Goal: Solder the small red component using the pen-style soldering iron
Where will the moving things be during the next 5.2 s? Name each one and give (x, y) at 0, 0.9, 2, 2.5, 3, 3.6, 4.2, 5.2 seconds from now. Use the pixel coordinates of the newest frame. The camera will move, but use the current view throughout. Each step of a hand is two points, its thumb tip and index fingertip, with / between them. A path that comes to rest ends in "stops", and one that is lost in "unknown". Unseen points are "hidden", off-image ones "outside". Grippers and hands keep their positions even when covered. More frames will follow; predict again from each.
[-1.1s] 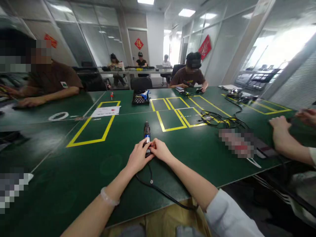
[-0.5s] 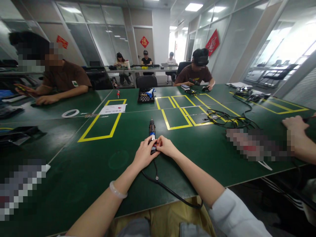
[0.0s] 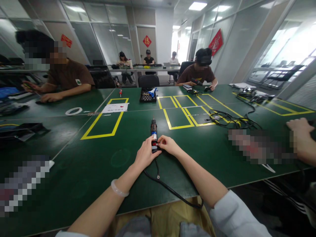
black and blue corded pen-style soldering iron: (154, 135) (154, 134) (155, 134) (156, 136) (157, 136) (155, 137) (110, 133) hidden
small red component: (155, 144) (154, 144) hidden (153, 143) (158, 143) (164, 143) (164, 142) (166, 140)
left hand: (160, 152)/(156, 140) (159, 148)/(155, 141) (158, 145)/(155, 135) (156, 144)/(152, 134) (158, 149)/(159, 143) (154, 150)/(158, 140) (112, 142)/(113, 135) unknown
right hand: (159, 145)/(158, 144) (164, 145)/(157, 143) (162, 146)/(157, 142) (161, 148)/(154, 142) (155, 149)/(157, 145) (165, 145)/(164, 142) (166, 144)/(165, 141) (169, 144)/(166, 138)

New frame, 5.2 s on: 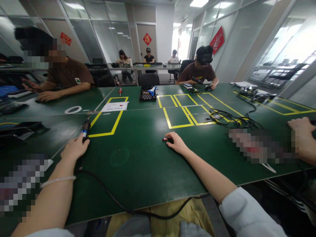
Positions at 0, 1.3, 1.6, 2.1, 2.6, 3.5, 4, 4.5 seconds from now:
black and blue corded pen-style soldering iron: hidden (149, 134) (149, 135) (148, 137) (150, 135) (109, 134) (83, 136) (81, 137)
small red component: (165, 140) (166, 140) (159, 144) hidden hidden hidden hidden (115, 133)
right hand: (168, 143)/(165, 138) (169, 142)/(166, 141) (163, 146)/(160, 145) (156, 148)/(152, 147) (161, 145)/(156, 143) (163, 144)/(159, 140) (163, 144)/(159, 141) (161, 142)/(157, 141)

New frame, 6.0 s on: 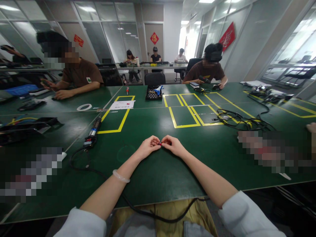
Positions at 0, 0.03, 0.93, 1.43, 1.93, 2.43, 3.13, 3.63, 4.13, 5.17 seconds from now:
black and blue corded pen-style soldering iron: (93, 132) (93, 132) (93, 132) (94, 130) (101, 133) (141, 133) (160, 134) (164, 133) (167, 132) (105, 133)
left hand: (161, 146)/(160, 143) (161, 146)/(160, 143) (161, 146)/(160, 143) (106, 136)/(91, 129) (109, 141)/(101, 137) (145, 145)/(141, 135) (163, 153)/(161, 137) (167, 145)/(162, 133) (166, 144)/(162, 133) (108, 140)/(98, 138)
right hand: (162, 145)/(162, 143) (162, 145)/(162, 143) (162, 147)/(161, 145) (164, 146)/(163, 143) (164, 145)/(163, 142) (165, 144)/(165, 144) (165, 145)/(165, 145) (167, 143)/(166, 144) (171, 141)/(169, 141) (174, 139)/(172, 141)

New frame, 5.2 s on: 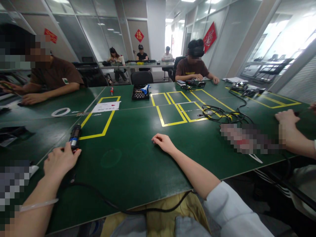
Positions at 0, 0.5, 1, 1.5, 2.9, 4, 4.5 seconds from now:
black and blue corded pen-style soldering iron: (74, 140) (61, 142) (57, 144) (57, 144) (58, 144) (139, 137) (139, 137)
small red component: hidden (65, 152) (127, 144) (142, 147) (145, 142) (148, 144) hidden
left hand: (81, 147)/(70, 147) (68, 151)/(59, 155) (128, 140)/(132, 138) (141, 143)/(145, 140) (68, 155)/(59, 152) (146, 150)/(143, 136) (149, 149)/(145, 135)
right hand: (154, 139)/(152, 141) (152, 140)/(151, 142) (151, 140)/(149, 142) (144, 148)/(144, 146) (146, 143)/(148, 141) (149, 146)/(150, 145) (148, 144)/(148, 146)

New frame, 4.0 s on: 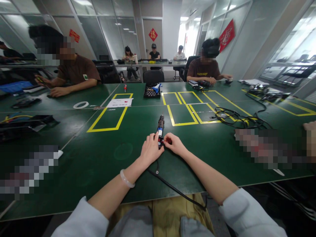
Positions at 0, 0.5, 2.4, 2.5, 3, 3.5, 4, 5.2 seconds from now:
black and blue corded pen-style soldering iron: (160, 132) (160, 132) (92, 131) (92, 131) (92, 131) (92, 131) (92, 131) hidden
left hand: (161, 146)/(159, 132) (164, 146)/(160, 132) (114, 133)/(110, 135) (130, 133)/(130, 133) (160, 142)/(163, 138) (159, 143)/(159, 143) (160, 146)/(158, 143) unknown

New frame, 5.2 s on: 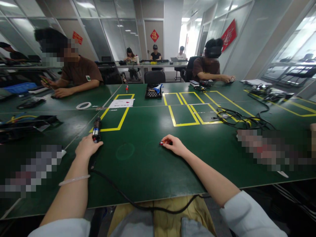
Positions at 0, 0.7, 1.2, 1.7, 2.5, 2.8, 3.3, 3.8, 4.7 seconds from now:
black and blue corded pen-style soldering iron: hidden (144, 131) (158, 131) (158, 132) (143, 130) (117, 130) (96, 131) stops
small red component: (161, 143) (161, 143) (163, 142) (155, 141) (142, 141) (118, 139) (98, 138) (119, 140) (160, 143)

